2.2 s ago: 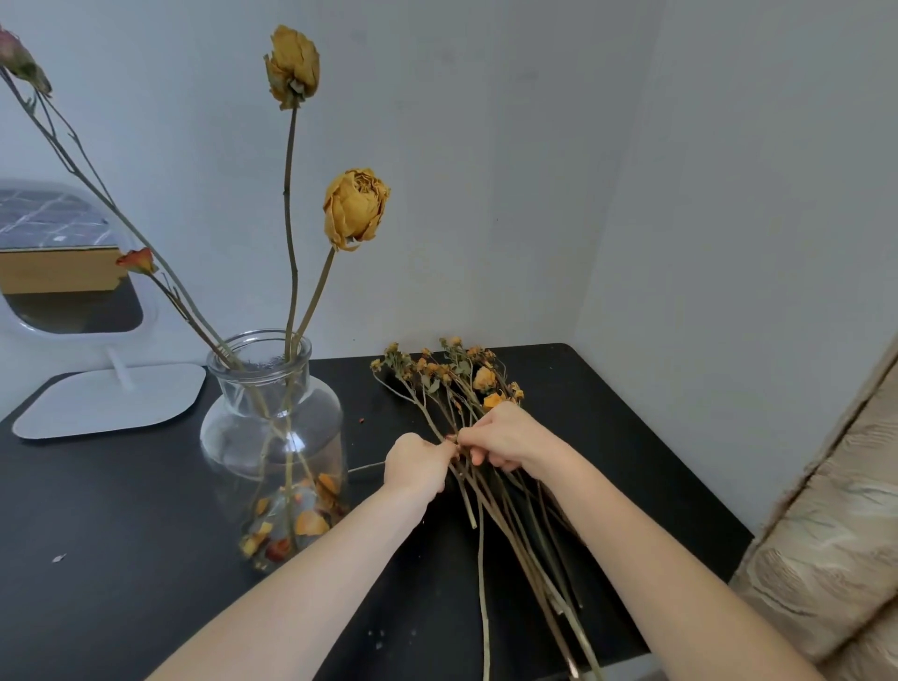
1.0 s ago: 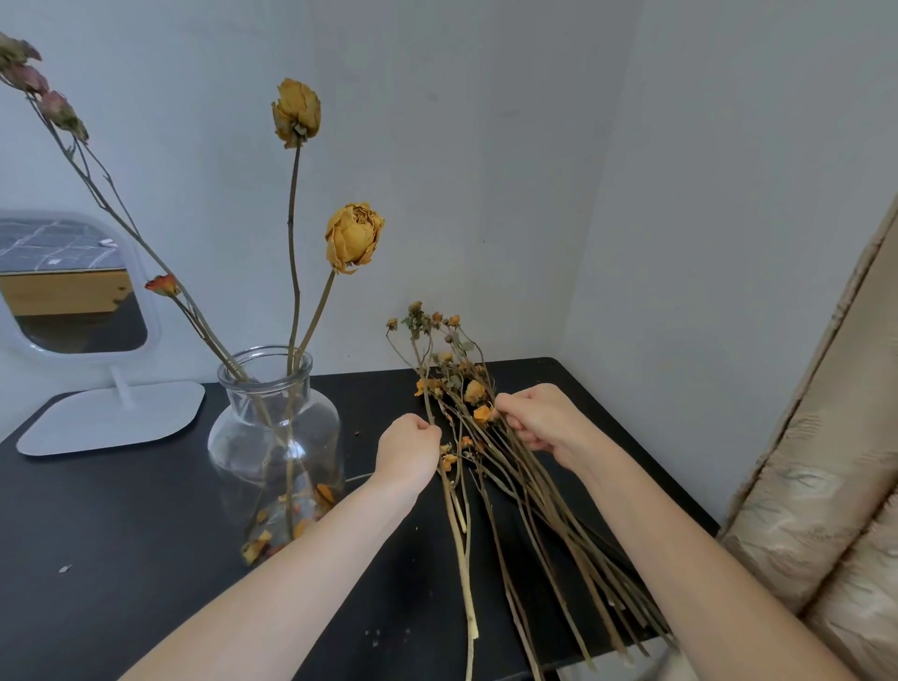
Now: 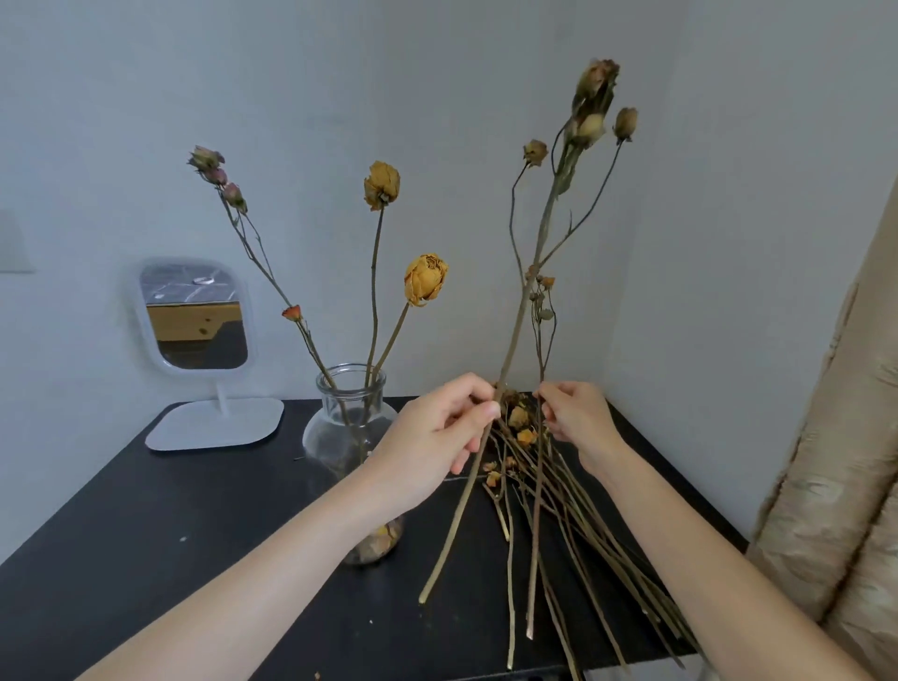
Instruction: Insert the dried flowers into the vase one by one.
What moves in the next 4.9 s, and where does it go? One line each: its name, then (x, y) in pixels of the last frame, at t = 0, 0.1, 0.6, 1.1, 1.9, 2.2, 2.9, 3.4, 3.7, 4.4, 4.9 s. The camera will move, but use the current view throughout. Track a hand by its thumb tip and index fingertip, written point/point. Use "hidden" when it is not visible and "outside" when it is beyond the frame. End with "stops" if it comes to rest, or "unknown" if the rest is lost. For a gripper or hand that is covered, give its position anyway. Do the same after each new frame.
leafy branched stem with pale yellow buds: (511, 351) (490, 305) (240, 114) (285, 142) (340, 247) (343, 283) (277, 311) stops
branched stem with small orange buds: (540, 435) (534, 427) (503, 408) (496, 410) (493, 416) (492, 416) (501, 359) (530, 254) (541, 206) (505, 147) (405, 228)
left hand: (495, 402)/(501, 417) (469, 386)/(478, 396) (262, 202)/(280, 215) (291, 209)/(302, 212) (359, 257)/(350, 268) (362, 282)/(359, 291) (359, 411)/(297, 391) (385, 401)/(348, 387) (360, 404)/(335, 365) (370, 398)/(337, 368) (370, 398)/(337, 367)
right hand: (538, 387)/(535, 405) (531, 379)/(528, 396) (499, 357)/(488, 361) (488, 363)/(477, 367) (484, 372)/(476, 379) (481, 373)/(475, 384) (503, 326)/(491, 327) (533, 246)/(520, 247) (534, 214)/(520, 216) (486, 165)/(471, 178) (396, 237)/(387, 248)

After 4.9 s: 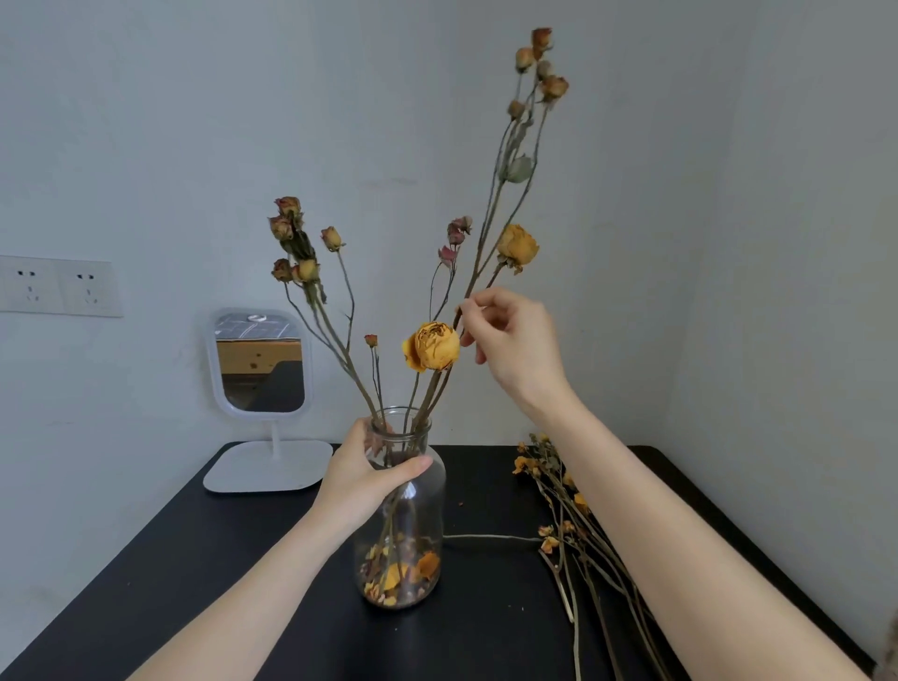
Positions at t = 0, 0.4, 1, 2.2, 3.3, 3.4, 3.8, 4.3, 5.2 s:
branched stem with small orange buds: (471, 288) (430, 357) (433, 368) (417, 368) stops
short thin stem with tiny orange flower: (491, 536) (491, 536) (491, 536) (491, 536) (509, 474) (516, 474) (522, 490) (518, 556) (506, 569)
short crooked pale stem with small bud: hidden hidden hidden hidden hidden hidden hidden (552, 566) (563, 529)
left hand: (432, 456)/(397, 421) (433, 458)/(398, 426) (430, 457)/(399, 428) (539, 576)/(530, 565) (516, 487)/(522, 469) (522, 488)/(529, 468) (522, 483)/(520, 484) (519, 514)/(523, 544) (506, 533)/(515, 561)
right hand: (468, 300)/(458, 309) (426, 373)/(424, 385) (419, 384)/(413, 393) (561, 462)/(558, 456) (580, 536)/(574, 530) (583, 537)/(577, 531) (573, 543)/(568, 538) (537, 543)/(564, 555) (575, 537)/(591, 549)

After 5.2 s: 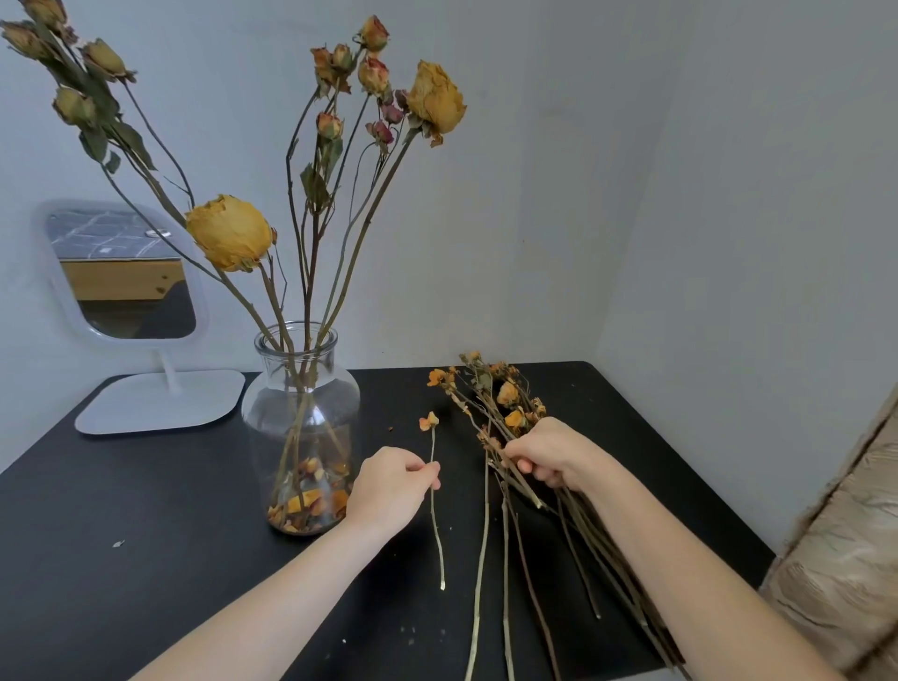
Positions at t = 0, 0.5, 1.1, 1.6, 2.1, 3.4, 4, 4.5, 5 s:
glass vase: (303, 433) (303, 433) (303, 433) (303, 433) (303, 433) (303, 433) (303, 433) (312, 438) (280, 438)
short thin stem with tiny orange flower: (432, 494) (426, 499) (423, 506) (431, 495) (435, 491) (180, 272) (282, 353) hidden hidden
long-stemmed orange rose: (519, 456) (519, 456) (519, 456) (544, 487) (549, 475) (484, 370) (475, 374) (454, 352) (459, 225)
short crooked pale stem with small bud: (494, 449) (479, 466) (464, 487) stops
left hand: (434, 457)/(443, 485) (427, 463)/(437, 490) (425, 468)/(433, 491) (445, 455)/(445, 477) (445, 442)/(452, 463) (158, 261)/(170, 256) (261, 344)/(260, 328) (342, 363)/(272, 355) (308, 370)/(267, 345)
right hand: (506, 455)/(521, 466) (493, 479)/(504, 491) (473, 457)/(484, 475) (505, 449)/(513, 455) (515, 413)/(533, 440) (484, 298)/(477, 306) (477, 302)/(467, 310) (461, 293)/(453, 298) (472, 219)/(467, 220)

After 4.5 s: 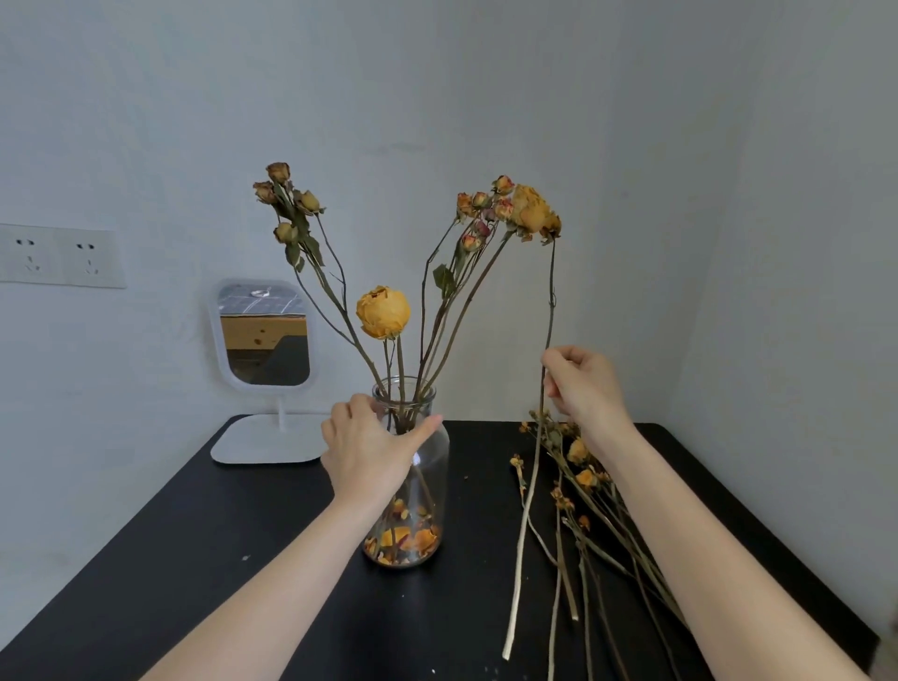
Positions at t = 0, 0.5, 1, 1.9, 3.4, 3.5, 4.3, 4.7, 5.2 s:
glass vase: (408, 477) (382, 475) (378, 474) (381, 472) (373, 481) stops
long-stemmed orange rose: (542, 407) (548, 306) (576, 277) (588, 254) (396, 261) (386, 299) (385, 325) (411, 332) (413, 335)
left hand: (438, 412)/(379, 403) (411, 418)/(376, 394) (403, 416)/(349, 375) (407, 413)/(376, 387) (398, 425)/(371, 391) (398, 427)/(372, 393) (398, 428)/(367, 385) (369, 472)/(328, 450) (484, 547)/(491, 553)
right hand: (542, 356)/(535, 361) (553, 296)/(549, 297) (573, 270)/(569, 281) (596, 245)/(597, 257) (397, 256)/(398, 267) (384, 293)/(387, 304) (376, 291)/(384, 315) (411, 294)/(415, 313) (504, 378)/(505, 382)

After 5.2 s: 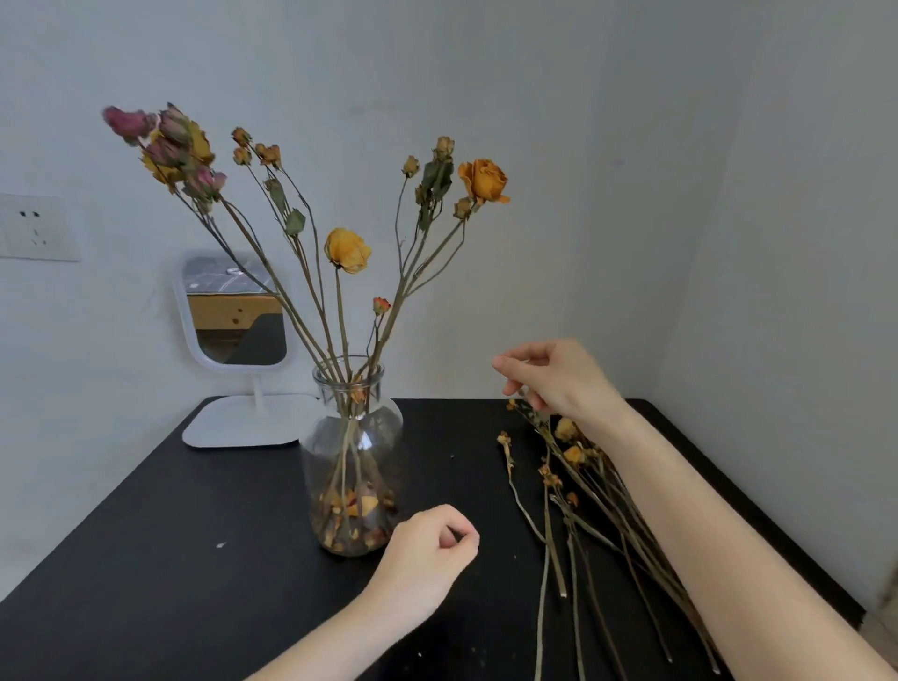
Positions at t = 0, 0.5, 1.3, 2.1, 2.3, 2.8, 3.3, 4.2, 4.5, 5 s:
short crooked pale stem with small bud: (530, 522) (530, 512) (528, 497) (421, 353) (328, 280) (306, 258) (343, 315) (367, 366) stops
forked stem with red-orange buds: (589, 583) (589, 583) (625, 573) (573, 524) (559, 517) (550, 514) (542, 519) (505, 416) (496, 278) (438, 244)
left hand: (474, 531)/(482, 537) (561, 517)/(540, 540) (517, 507)/(513, 532) (381, 440)/(390, 445) (320, 351)/(322, 348) (340, 313)/(327, 314) (341, 353)/(334, 355) (371, 409)/(350, 371) (385, 405)/(351, 366) (388, 402)/(345, 364)
right hand: (495, 356)/(496, 360) (583, 513)/(590, 526) (578, 512)/(587, 533) (539, 459)/(544, 482) (528, 461)/(534, 484) (520, 473)/(525, 497) (513, 475)/(516, 498) (498, 349)/(489, 376) (513, 236)/(494, 258) (445, 226)/(425, 240)

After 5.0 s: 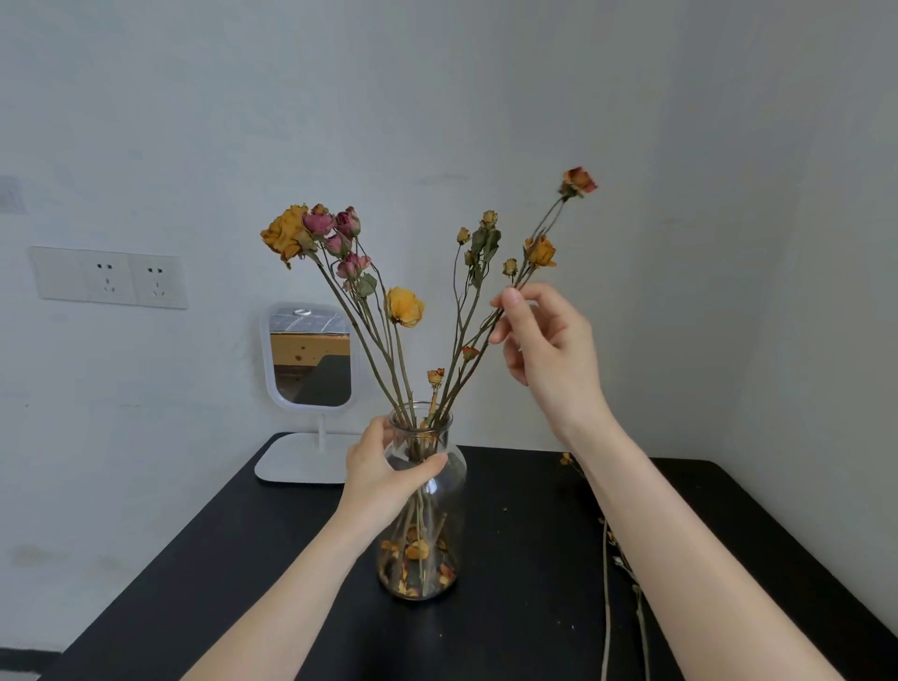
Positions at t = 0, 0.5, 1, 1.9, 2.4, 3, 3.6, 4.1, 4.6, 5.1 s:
forked stem with red-orange buds: (502, 309) (458, 350) (434, 397) (425, 435) (422, 416) stops
pale stem with dark red rosebud: (643, 625) (643, 625) (643, 625) (643, 625) (643, 625) outside (670, 664) (602, 553) (403, 339) (395, 260)
small yellow rose on dark stem: (700, 643) (700, 643) (700, 643) (700, 643) (700, 643) (703, 632) (701, 616) (699, 582) (645, 533) (649, 529)
left hand: (445, 450)/(406, 410) (446, 450)/(407, 413) (446, 450)/(408, 414) (438, 458)/(408, 416) (590, 590)/(591, 603) (655, 617)/(620, 619) (622, 577)/(615, 599) (548, 471)/(554, 483) (390, 309)/(396, 316) (385, 230)/(391, 246)
right hand: (508, 292)/(490, 305) (449, 319)/(457, 342) (422, 380)/(429, 384) (434, 431)/(434, 428) (664, 537)/(662, 538) (671, 591)/(692, 607) (689, 567)/(696, 588) (669, 508)/(673, 521) (616, 487)/(620, 501) (619, 486)/(622, 497)

